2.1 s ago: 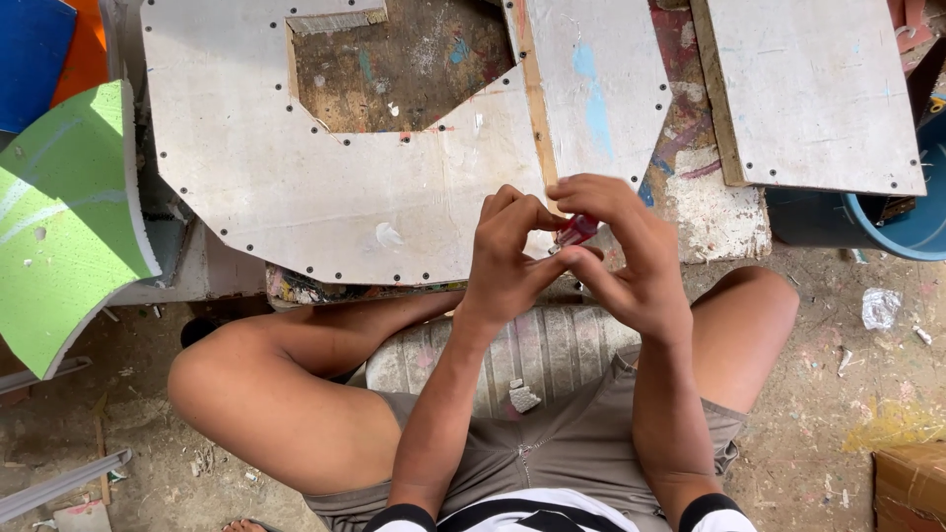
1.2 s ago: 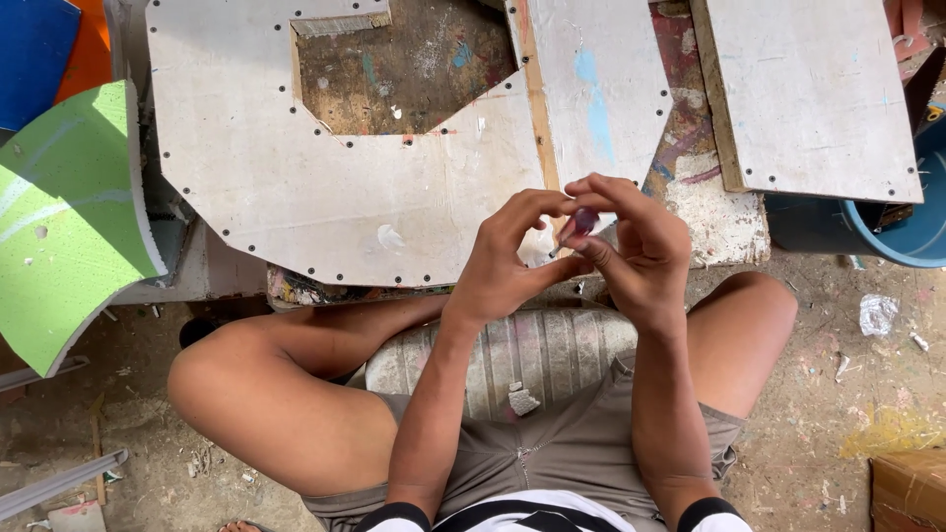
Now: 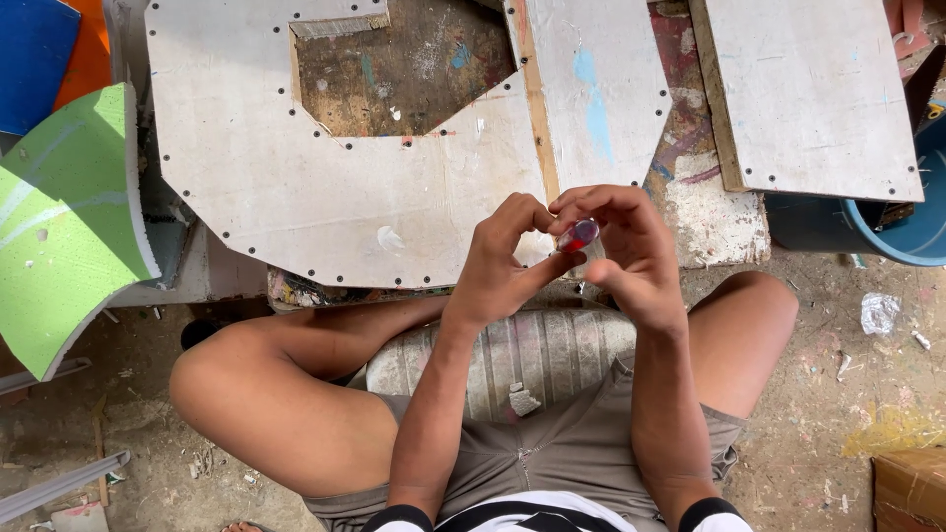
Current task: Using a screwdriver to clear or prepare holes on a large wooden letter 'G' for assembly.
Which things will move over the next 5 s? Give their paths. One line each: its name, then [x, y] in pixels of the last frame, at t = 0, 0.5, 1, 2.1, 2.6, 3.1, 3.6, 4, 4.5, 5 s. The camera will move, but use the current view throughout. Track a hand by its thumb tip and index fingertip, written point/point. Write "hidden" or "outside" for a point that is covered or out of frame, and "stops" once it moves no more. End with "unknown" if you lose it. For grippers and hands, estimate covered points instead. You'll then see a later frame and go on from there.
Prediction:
red-handled screwdriver: [579, 236] [587, 231] [579, 237] [554, 238] [664, 207] [668, 197] stops
left hand: [583, 256]/[558, 238] [579, 253]/[582, 231] [584, 263]/[584, 242] [582, 259]/[552, 238] [548, 267]/[557, 245] [529, 256]/[542, 253] [541, 248]/[541, 250] [567, 242]/[527, 275] [538, 251]/[536, 251] [557, 253]/[531, 259]
right hand: [592, 268]/[585, 202] [618, 228]/[556, 206] [596, 241]/[556, 225] [550, 257]/[562, 228] [686, 193]/[686, 172] [685, 174]/[684, 162] [682, 163]/[668, 166] stops

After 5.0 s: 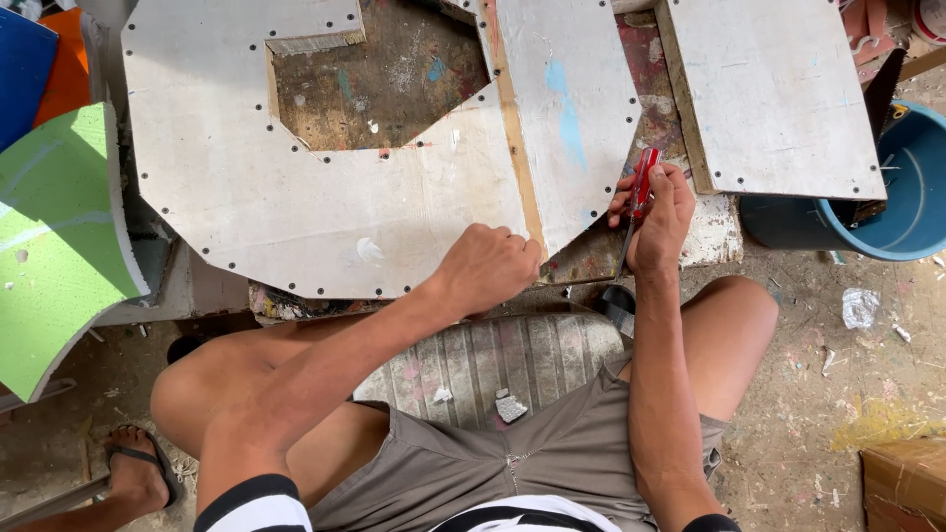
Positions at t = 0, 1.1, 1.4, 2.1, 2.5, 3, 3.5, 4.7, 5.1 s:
red-handled screwdriver: [639, 201] [637, 200] [636, 202] [556, 228] [550, 228] [565, 225] [571, 237] [567, 255] [573, 267]
large white wooden letter G: [383, 177] [383, 177] [383, 177] [383, 177] [383, 177] [383, 177] [392, 189] [404, 194] [404, 194]
left hand: [537, 261]/[512, 268] [365, 153]/[305, 95] [412, 229]/[413, 221] [483, 282]/[468, 264] [487, 279]/[471, 267] [484, 227]/[457, 202] [463, 186]/[428, 157] [552, 251]/[579, 225] [566, 270]/[591, 244]
right hand: [659, 168]/[641, 168] [653, 168]/[639, 173] [652, 172]/[639, 169] [581, 220]/[578, 191] [572, 227]/[571, 197] [590, 218]/[588, 188] [586, 232]/[591, 202] [548, 269]/[564, 257] [549, 271]/[566, 265]

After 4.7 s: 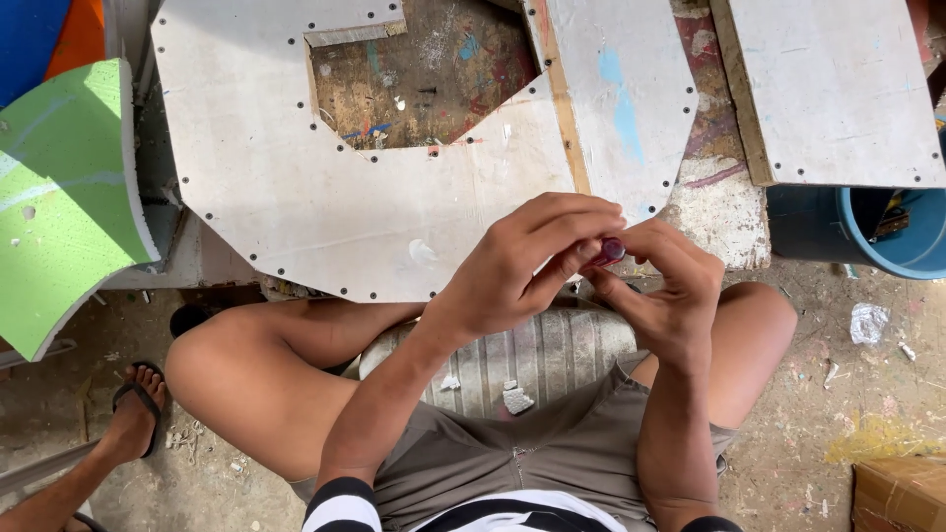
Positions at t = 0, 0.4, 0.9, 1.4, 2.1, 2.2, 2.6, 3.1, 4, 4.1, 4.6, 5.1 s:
left hand: [593, 247]/[625, 221] [607, 267]/[637, 242] [607, 271]/[634, 252] [605, 276]/[627, 257] [655, 260]/[688, 230] [662, 258]/[693, 234] [630, 227]/[674, 203] [559, 208]/[606, 202] [576, 278]/[595, 279] [571, 278]/[592, 277] [570, 283]/[574, 293] [567, 281]/[582, 282]
right hand: [582, 264]/[601, 253] [581, 267]/[599, 261] [584, 278]/[603, 264] [587, 262]/[591, 254] [613, 254]/[602, 286] [609, 259]/[595, 283] [624, 265]/[598, 273] [606, 264]/[610, 300] [699, 232]/[637, 291] [683, 242]/[605, 255] [588, 306]/[608, 323] [628, 268]/[617, 310]

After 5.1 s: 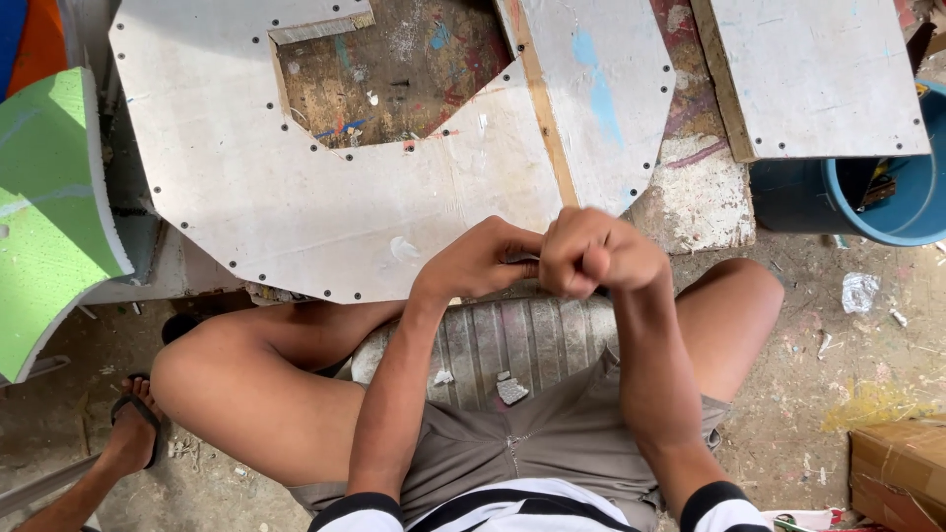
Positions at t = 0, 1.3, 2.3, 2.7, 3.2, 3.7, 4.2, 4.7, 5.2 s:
left hand: [548, 269]/[563, 270] [557, 274]/[568, 277] [557, 274]/[569, 270] [555, 267]/[571, 260] [547, 265]/[568, 269] [550, 269]/[556, 274] [559, 279]/[572, 276] [569, 284]/[560, 263] [567, 271]/[596, 257]
right hand: [601, 255]/[595, 297] [652, 260]/[598, 252] [630, 251]/[577, 262] [644, 240]/[600, 245] [583, 286]/[627, 255] [626, 273]/[575, 259] [614, 274]/[549, 223] [613, 268]/[592, 273] [640, 272]/[614, 277]

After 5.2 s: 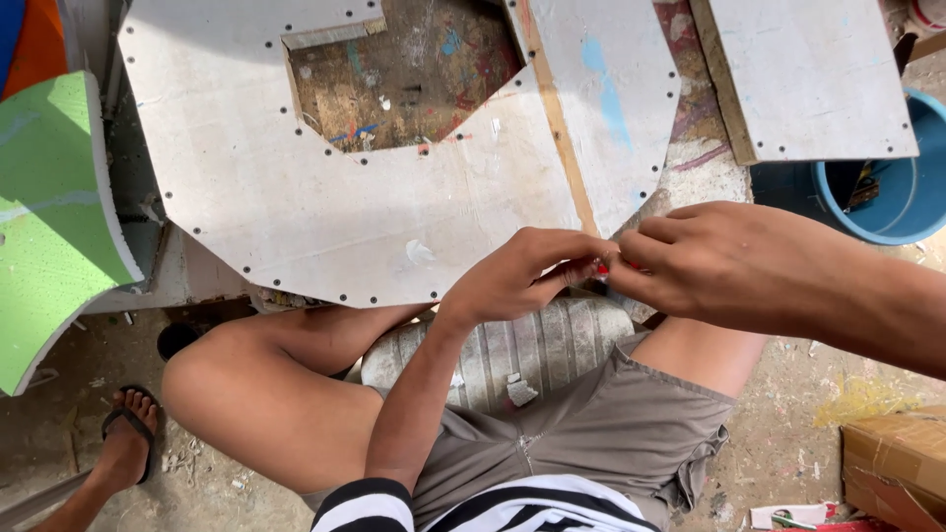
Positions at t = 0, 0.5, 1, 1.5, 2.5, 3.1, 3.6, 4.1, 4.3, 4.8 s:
red-handled screwdriver: [599, 269] [600, 260] [606, 271] [605, 266] [587, 278] [608, 268] [591, 267] [594, 249] [595, 253] hidden
left hand: [590, 270]/[620, 256] [584, 263]/[621, 243] [592, 254]/[622, 250] [582, 273]/[613, 261] [576, 280]/[604, 284] [611, 285]/[624, 251] [594, 269]/[605, 268] [602, 264]/[583, 253] [601, 268]/[585, 253] [593, 276]/[606, 277]
right hand: [662, 270]/[638, 275] [671, 260]/[638, 266] [630, 290]/[591, 233] [585, 283]/[665, 286] [628, 294]/[624, 282] [606, 281]/[656, 281] [634, 257]/[625, 268] [603, 257]/[629, 217] [625, 266]/[660, 264] [641, 264]/[630, 254]

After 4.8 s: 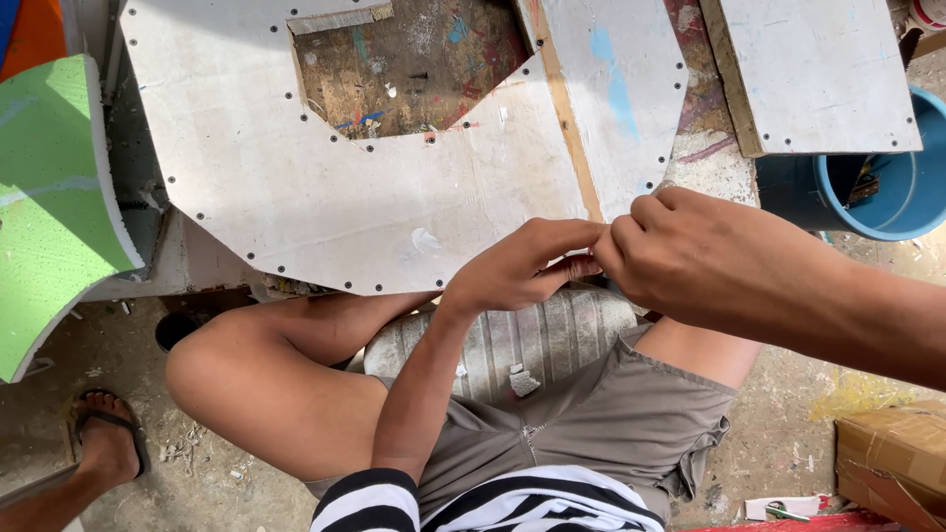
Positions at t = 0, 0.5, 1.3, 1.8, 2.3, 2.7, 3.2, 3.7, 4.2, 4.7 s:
red-handled screwdriver: hidden hidden [597, 241] [595, 243] [592, 244] [605, 253] [594, 243] [586, 250] [578, 258] [602, 256]
left hand: [599, 263]/[613, 264] [594, 256]/[620, 244] [607, 255]/[575, 239] [596, 255]/[622, 235] [601, 255]/[577, 240] [609, 270]/[625, 254] [618, 251]/[577, 240] [578, 256]/[615, 238] [609, 272]/[606, 241] [591, 267]/[593, 263]
right hand: [647, 251]/[637, 241] [633, 243]/[622, 249] [607, 260]/[631, 245] [647, 248]/[616, 258] [625, 264]/[631, 243] [658, 273]/[587, 275] [645, 255]/[635, 240] [629, 245]/[600, 242] [657, 278]/[630, 275] [656, 269]/[603, 248]

